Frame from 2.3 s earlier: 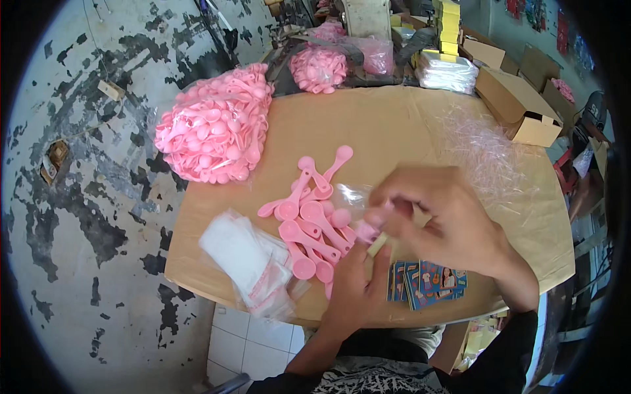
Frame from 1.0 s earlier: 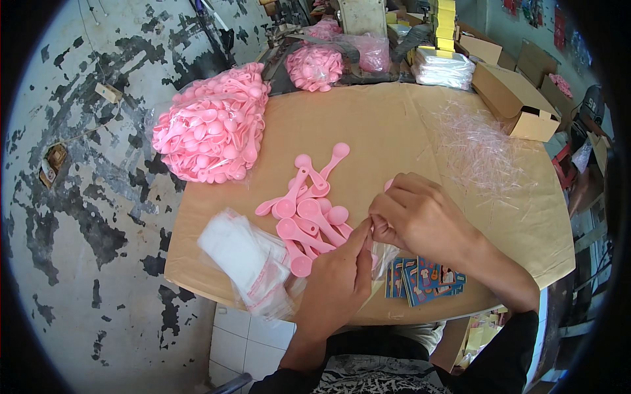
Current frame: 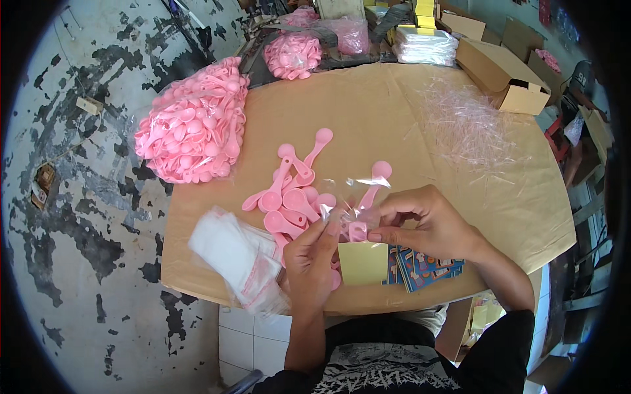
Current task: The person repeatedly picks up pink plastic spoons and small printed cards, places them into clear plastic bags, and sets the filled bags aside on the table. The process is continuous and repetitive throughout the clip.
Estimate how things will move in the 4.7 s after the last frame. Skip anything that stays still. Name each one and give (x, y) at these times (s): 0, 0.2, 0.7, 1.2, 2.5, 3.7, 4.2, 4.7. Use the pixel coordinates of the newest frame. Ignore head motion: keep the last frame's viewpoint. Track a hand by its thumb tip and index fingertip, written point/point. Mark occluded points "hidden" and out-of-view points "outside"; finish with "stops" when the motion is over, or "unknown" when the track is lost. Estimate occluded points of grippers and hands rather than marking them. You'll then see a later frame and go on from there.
clear plastic bag: (361, 238) (367, 241) (376, 255) (374, 259) hidden hidden hidden hidden
printed card with yellow back: (363, 263) (368, 264) (376, 263) (373, 268) hidden hidden hidden hidden
pink plastic spoon: (358, 231) (363, 234) (375, 234) (376, 235) hidden hidden hidden hidden
clear plastic bag: hidden hidden hidden hidden hidden (352, 240) (307, 235) (315, 242)
printed card with yellow back: (434, 268) (434, 268) (434, 268) (434, 268) (434, 268) (438, 248) (403, 229) (384, 236)
left hand: (333, 222)/(341, 205) (340, 227)/(348, 207) (354, 242)/(364, 226) (350, 242)/(363, 237) (306, 385)/(300, 386) (324, 240)/(331, 214) (315, 231)/(316, 209) (329, 234)/(330, 210)
right hand: (378, 234)/(368, 216) (379, 231)/(369, 219) (410, 230)/(389, 231) (417, 238)/(397, 244) (261, 238)/(268, 223) (446, 244)/(443, 228) (416, 227)/(410, 224) (398, 238)/(392, 233)

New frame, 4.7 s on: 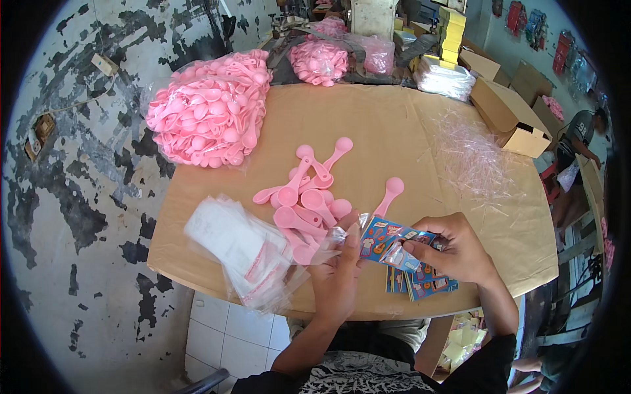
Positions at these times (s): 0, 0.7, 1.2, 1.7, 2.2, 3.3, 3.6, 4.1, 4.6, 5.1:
clear plastic bag: (331, 242) (371, 268) (318, 269) (305, 257) (381, 240) (368, 257) (369, 253) (374, 262) (353, 236) (371, 246)
printed card with yellow back: (394, 244) (363, 268) (304, 272) (291, 260) (370, 239) (365, 279) (366, 271) (368, 280) (351, 258) (366, 263)
pink plastic spoon: (387, 199) (387, 199) (384, 204) (422, 212) (423, 243) (372, 223) (369, 240) (359, 236) (349, 232) (362, 232)
left hand: (348, 235)/(348, 213) (348, 259)/(365, 223) (357, 277)/(331, 241) (338, 255)/(302, 225) (354, 274)/(340, 211) (357, 245)/(369, 226) (348, 228)/(353, 210) (361, 240)/(364, 217) (320, 221)/(334, 200) (339, 222)/(356, 209)
right hand: (411, 247)/(406, 241) (386, 264)/(380, 255) (387, 225)/(381, 216) (428, 212)/(432, 205) (436, 241)/(437, 230) (378, 222)/(367, 190) (378, 212)/(377, 194) (384, 227)/(386, 212) (485, 184)/(483, 182) (391, 235)/(383, 212)

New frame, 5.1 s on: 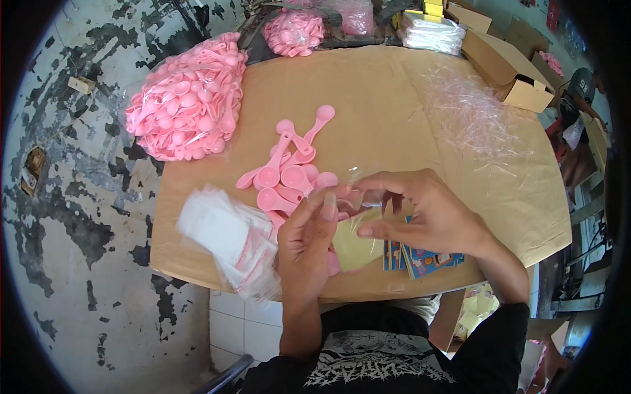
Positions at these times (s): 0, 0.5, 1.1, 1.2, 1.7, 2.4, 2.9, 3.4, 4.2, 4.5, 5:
clear plastic bag: (358, 225) (364, 238) (371, 241) (371, 239) (368, 239) (509, 307) hidden hidden hidden hidden hidden
printed card with yellow back: (358, 242) (364, 244) (371, 243) (371, 241) (368, 241) (509, 307) hidden hidden hidden hidden hidden
clear plastic bag: hidden hidden hidden hidden hidden hidden hidden (230, 230) (335, 227) (324, 224) (315, 219)
printed card with yellow back: (434, 256) (434, 256) (434, 256) (434, 256) (434, 256) (434, 256) (434, 256) (434, 256) (439, 234) (433, 222) (383, 199)
left hand: (318, 202)/(338, 184) (338, 208)/(345, 191) (341, 224)/(348, 210) (340, 226)/(349, 214) (348, 226)/(350, 219) (351, 364)/(350, 376) outside (246, 274)/(241, 261) (340, 210)/(337, 186) (334, 213)/(328, 193) (329, 199)/(328, 183)
right hand: (379, 210)/(369, 184) (376, 214)/(366, 206) (406, 211)/(384, 208) (410, 217)/(388, 218) (415, 224)/(393, 227) (538, 290)/(542, 277) (264, 218)/(266, 200) (248, 216)/(253, 213) (444, 237)/(440, 213) (437, 226)/(434, 210) (398, 205)/(389, 198)

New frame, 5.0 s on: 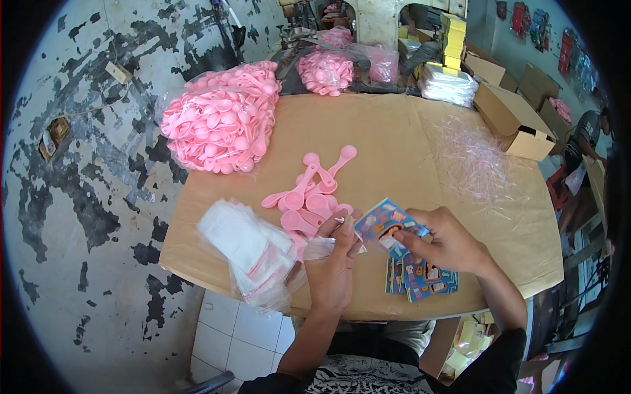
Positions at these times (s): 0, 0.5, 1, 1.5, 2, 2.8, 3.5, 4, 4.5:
clear plastic bag: (330, 241) (370, 237) (355, 283) (286, 255) (306, 243) (341, 213) (376, 234) (372, 248) (371, 253)
printed card with yellow back: (390, 229) (374, 235) (331, 289) (262, 262) (281, 253) (337, 218) (389, 259) (374, 271) (369, 279)
pink plastic spoon: (339, 163) (339, 163) (339, 163) (335, 185) (398, 184) (345, 225) (379, 230) (375, 243) (366, 257)
left hand: (345, 225)/(344, 213) (397, 247)/(384, 212) (379, 277)/(374, 235) (311, 250)/(293, 220) (319, 237)/(297, 201) (304, 234)/(320, 199) (362, 234)/(370, 217) (350, 224)/(350, 200) (344, 233)/(352, 215)
right hand: (402, 236)/(394, 229) (391, 247)/(383, 241) (367, 262)/(372, 259) (349, 185)/(346, 178) (434, 168)/(427, 169) (380, 192)/(378, 187) (383, 193)/(376, 179) (372, 207)/(370, 190) (398, 184)/(405, 177)

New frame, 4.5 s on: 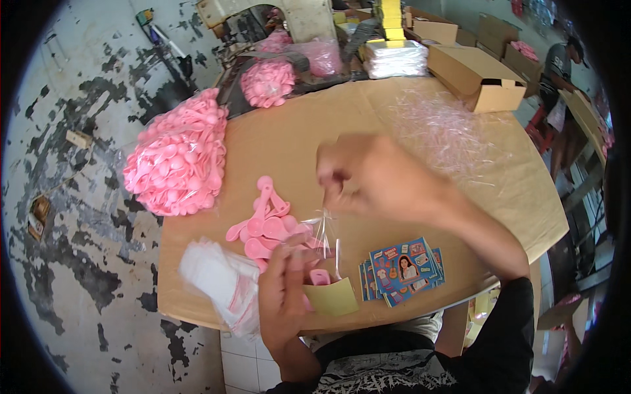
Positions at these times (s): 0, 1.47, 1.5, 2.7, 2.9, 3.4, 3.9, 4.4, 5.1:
clear plastic bag: (327, 271) (340, 275) (340, 277) (356, 277) (355, 279) (515, 303) hidden hidden hidden
printed card with yellow back: (331, 297) (341, 287) (342, 287) (357, 285) (356, 288) (515, 303) hidden hidden hidden
pink plastic spoon: (319, 278) (326, 264) (325, 263) (344, 258) (342, 263) hidden hidden hidden hidden
clear plastic bag: hidden hidden hidden hidden hidden hidden hidden (209, 267) (321, 267)
left hand: (292, 258)/(299, 236) (309, 253)/(324, 235) (309, 254)/(324, 236) (341, 273)/(335, 270) (353, 280)/(339, 269) outside outside (233, 311)/(230, 300) (308, 262)/(320, 245)
right hand: (334, 195)/(340, 186) (354, 252)/(334, 243) (354, 253)/(335, 245) (389, 244)/(372, 254) (382, 247)/(372, 240) (536, 297)/(539, 287) (255, 288)/(256, 270) (232, 260)/(238, 255) (405, 250)/(403, 235)

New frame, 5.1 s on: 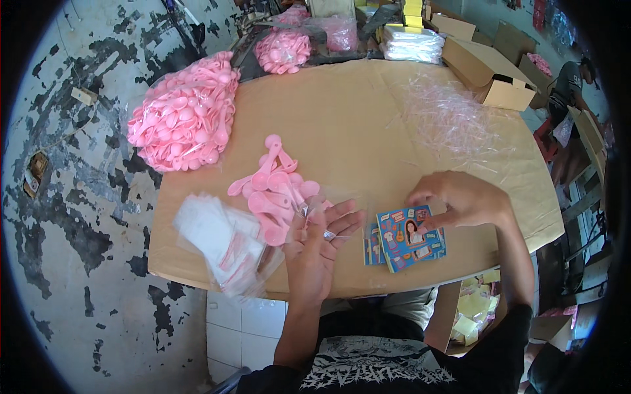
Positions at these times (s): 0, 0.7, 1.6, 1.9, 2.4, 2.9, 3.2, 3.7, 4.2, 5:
clear plastic bag: (330, 223) (289, 211) (290, 263) (244, 252) (244, 242) (312, 205) (346, 178) (332, 201) (316, 214) (333, 224)
printed card with yellow back: (408, 232) (385, 212) (279, 269) (244, 250) (239, 243) (305, 207) (335, 182) (338, 213) (322, 240) (333, 246)
pink plastic spoon: (313, 193) (313, 193) (313, 193) (310, 193) (334, 198) (340, 205) (381, 172) (346, 185) (317, 196) (331, 205)
left hand: (318, 215)/(331, 201) (340, 204)/(339, 190) (322, 261)/(298, 233) (270, 238)/(243, 212) (252, 234)/(232, 210) (286, 228)/(281, 200) (293, 225)/(273, 194) (352, 213)/(340, 182) (295, 197)/(310, 181) (314, 200)/(325, 184)
right hand: (415, 216)/(412, 201) (397, 214)/(393, 210) (317, 244)/(326, 234) (305, 200)/(309, 187) (343, 201)/(336, 194) (352, 208)/(344, 196) (401, 166)/(404, 159) (322, 158)/(330, 146) (326, 173)/(313, 158) (371, 145)/(367, 130)

